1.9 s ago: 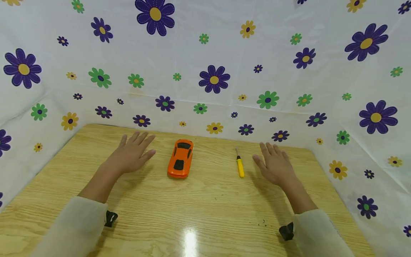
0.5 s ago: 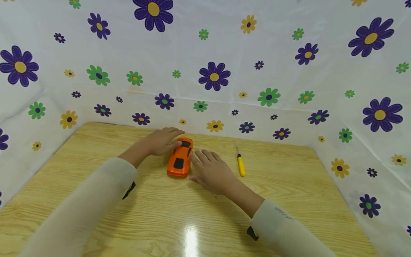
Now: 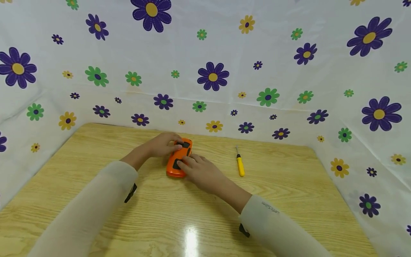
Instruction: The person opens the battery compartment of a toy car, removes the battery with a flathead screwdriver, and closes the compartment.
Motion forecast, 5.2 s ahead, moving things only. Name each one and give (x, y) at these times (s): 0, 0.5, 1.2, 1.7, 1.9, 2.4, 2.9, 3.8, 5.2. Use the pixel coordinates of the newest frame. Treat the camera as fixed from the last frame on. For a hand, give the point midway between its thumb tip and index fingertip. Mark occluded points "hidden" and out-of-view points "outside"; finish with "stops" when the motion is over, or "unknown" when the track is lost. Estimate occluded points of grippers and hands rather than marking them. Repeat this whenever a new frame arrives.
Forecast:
orange toy car: (180, 157) (181, 158) (189, 162) (187, 161) (188, 163) (193, 169) (191, 169) (191, 186) (189, 193)
left hand: (185, 145) (185, 146) (187, 150) (185, 155) (185, 158) (186, 166) (181, 168) (179, 186) (176, 192)
right hand: (183, 169) (184, 169) (198, 172) (191, 171) (196, 172) (207, 171) (204, 171) (204, 188) (205, 195)

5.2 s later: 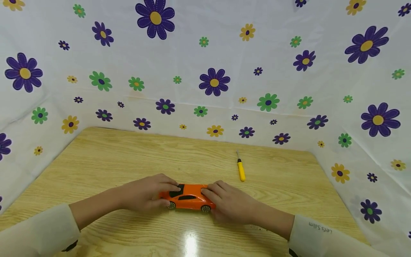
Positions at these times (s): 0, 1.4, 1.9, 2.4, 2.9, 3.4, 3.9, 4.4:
orange toy car: (190, 197) (190, 182) (191, 183) (190, 184) (190, 178) (191, 176) stops
black battery cover: hidden (188, 186) (188, 186) (188, 184) (191, 176) (191, 173) stops
left hand: (177, 195) (174, 176) (171, 177) (171, 174) (173, 167) (175, 163) (174, 163) (180, 168)
right hand: (206, 199) (212, 176) (215, 180) (215, 176) (215, 172) (216, 171) (216, 171) (213, 168)

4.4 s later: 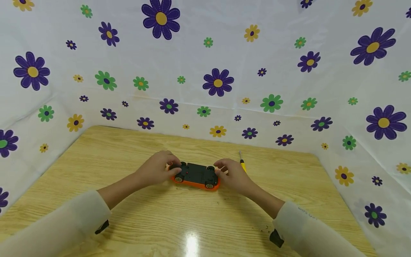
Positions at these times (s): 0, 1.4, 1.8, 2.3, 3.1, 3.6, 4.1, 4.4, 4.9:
left hand: (183, 168) (186, 171) (187, 171) (189, 177) (190, 173) (189, 165) (191, 164) (193, 169) (192, 169)
right hand: (215, 168) (202, 189) (202, 185) (201, 185) (195, 187) (195, 187) (195, 187) (195, 187) (196, 183)

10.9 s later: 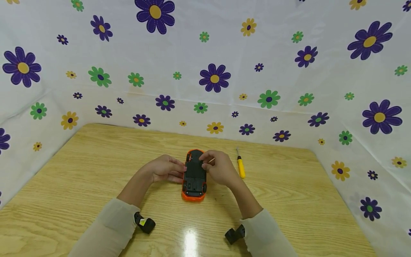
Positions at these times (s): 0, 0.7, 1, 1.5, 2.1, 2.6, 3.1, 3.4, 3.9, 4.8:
black battery cover: (195, 169) (197, 165) (202, 161) (215, 156) (216, 162) stops
right hand: (202, 162) (206, 159) (212, 155) (224, 151) (222, 154) (223, 156) (224, 157) (224, 154) (232, 151) (243, 161)

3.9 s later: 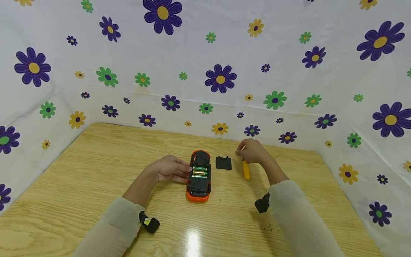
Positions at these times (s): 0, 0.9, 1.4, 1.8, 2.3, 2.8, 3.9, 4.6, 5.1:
yellow-handled screwdriver: (245, 166) (245, 166) (243, 166) (241, 166) (244, 160) (240, 158) (221, 159) (215, 161) (203, 165)
right hand: (237, 152) (248, 162) (244, 165) (243, 165) (246, 160) (240, 158) (225, 160) (224, 161) (221, 160)

